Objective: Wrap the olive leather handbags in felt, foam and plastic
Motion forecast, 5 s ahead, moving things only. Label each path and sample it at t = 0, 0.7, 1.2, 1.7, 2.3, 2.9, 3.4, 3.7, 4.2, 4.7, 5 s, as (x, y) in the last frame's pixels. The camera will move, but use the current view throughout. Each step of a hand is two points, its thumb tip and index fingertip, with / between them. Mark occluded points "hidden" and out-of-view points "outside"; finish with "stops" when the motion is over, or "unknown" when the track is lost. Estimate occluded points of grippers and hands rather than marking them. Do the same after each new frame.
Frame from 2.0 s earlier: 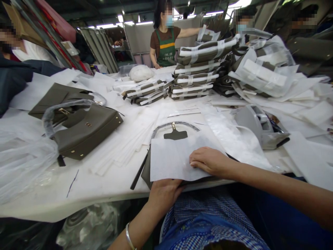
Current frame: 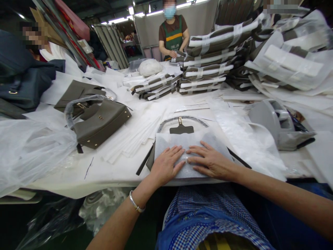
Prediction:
olive leather handbag: (184, 156) (184, 156) (184, 156) (183, 147) (184, 149) (184, 149) (183, 149) (184, 149) stops
white felt sheet: (188, 156) (189, 154) (188, 153) (185, 145) (185, 148) (184, 148) (184, 148) (186, 148) (193, 156) (192, 155) (191, 152)
left hand: (184, 163)/(185, 150) (187, 169)/(187, 151) (181, 162)/(184, 149) (177, 142)/(176, 134) (178, 146)/(177, 141) (178, 142)/(174, 144) (179, 140)/(174, 140) (180, 137)/(180, 137) (192, 162)/(189, 146) (191, 162)/(189, 146) (187, 153)/(187, 140)
right hand: (195, 168)/(187, 162) (199, 168)/(188, 153) (199, 170)/(190, 151) (197, 145)/(194, 133) (193, 144)/(192, 139) (189, 142)/(195, 142) (188, 143)/(194, 143) (188, 142)/(194, 143) (188, 140)/(195, 141) (186, 131)/(185, 124) (204, 172)/(191, 149)

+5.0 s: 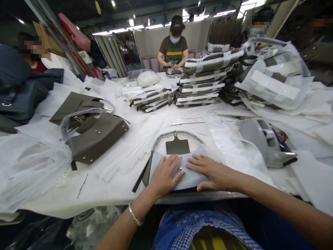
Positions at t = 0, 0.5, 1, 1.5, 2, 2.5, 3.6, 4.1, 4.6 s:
olive leather handbag: (181, 169) (193, 161) (190, 163) (190, 175) (197, 184) (203, 192) (205, 192) (205, 194) (201, 194)
white felt sheet: (186, 171) (197, 125) (215, 122) stops
left hand: (183, 173)/(182, 159) (189, 180)/(192, 163) (179, 153)/(176, 149) (200, 174)/(191, 173) (221, 207)/(209, 201) (233, 175)/(232, 169) (228, 175)/(230, 174) (231, 187)/(227, 181) (227, 178)/(222, 177)
right hand: (199, 194)/(187, 168) (214, 118)/(215, 121) (213, 150)/(216, 142) (229, 160)/(229, 149) (231, 172)/(238, 153) (241, 181)/(242, 160) (240, 179)/(237, 160) (242, 179)/(235, 161) (242, 180)/(234, 163)

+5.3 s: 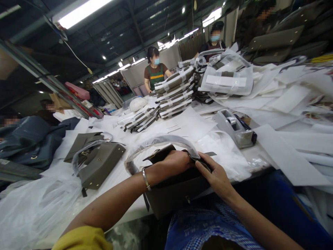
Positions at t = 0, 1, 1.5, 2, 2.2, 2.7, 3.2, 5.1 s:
olive leather handbag: (176, 184) (173, 183) (171, 173) (165, 166) (169, 164) (171, 167) (171, 166) (173, 169)
white felt sheet: (190, 124) (190, 124) (190, 124) (190, 124) (190, 124) (190, 124) (190, 124) (178, 165)
left hand: (193, 164)/(194, 162) (183, 163)/(187, 158) (150, 192)/(138, 178) (157, 185)/(151, 164) (161, 181)/(165, 167) (175, 195)/(172, 174) (175, 192)/(172, 172) (174, 190)/(170, 179)
right hand: (197, 163)/(194, 153) (192, 165)/(189, 146) (185, 156)/(188, 143) (180, 176)/(169, 157) (185, 173)/(168, 164) (182, 138)/(182, 137) unknown

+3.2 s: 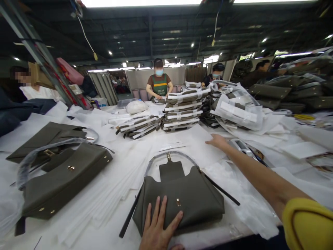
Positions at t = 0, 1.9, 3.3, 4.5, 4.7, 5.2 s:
white felt sheet: (200, 142) (179, 196) (178, 193) (180, 198) stops
left hand: (182, 244)/(183, 212) (179, 240)/(173, 218) (180, 246)/(178, 224) (173, 218)/(177, 201) (172, 219)/(177, 201) (171, 219)/(173, 196)

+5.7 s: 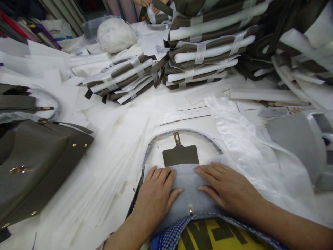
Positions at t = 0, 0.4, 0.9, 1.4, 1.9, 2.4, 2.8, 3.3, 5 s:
olive leather handbag: (186, 192) (186, 194) (183, 183) (185, 190) (190, 205) (191, 211) (193, 218) (194, 220) hidden
white felt sheet: (189, 194) (187, 199) (185, 191) (193, 201) (205, 229) (206, 244) outside stops
left hand: (182, 188)/(177, 172) (180, 195)/(171, 188) (178, 187)/(168, 183) (182, 189)/(184, 180) (197, 236)/(193, 199) (197, 236)/(193, 200) (197, 238)/(186, 210) outside/(202, 246) unknown
right hand: (200, 185)/(195, 170) (200, 189)/(200, 180) (193, 179)/(198, 177) (192, 179)/(198, 176) (193, 180)/(200, 176) (186, 167)/(177, 153) (211, 216)/(191, 216) (203, 217)/(187, 213) (191, 137)/(196, 117)

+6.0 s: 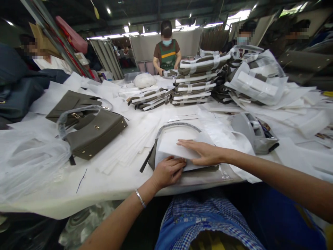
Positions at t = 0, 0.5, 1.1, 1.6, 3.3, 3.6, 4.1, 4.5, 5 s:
flat white foam strip: (182, 150) (184, 155) (183, 155) (184, 156) (182, 156) (182, 156) (182, 156) (182, 156) (189, 152)
white foam tube: hidden hidden hidden hidden outside outside outside (243, 209) (203, 171)
left hand: (181, 170)/(188, 165) (181, 170)/(186, 165) (191, 166)/(189, 150) (186, 166)/(191, 154) unknown
right hand: (191, 159)/(177, 144) (194, 163)/(178, 157) (190, 168)/(182, 157) (253, 159)/(248, 153) outside outside (318, 183)/(302, 168) (240, 202)/(228, 184) (195, 176)/(188, 171)

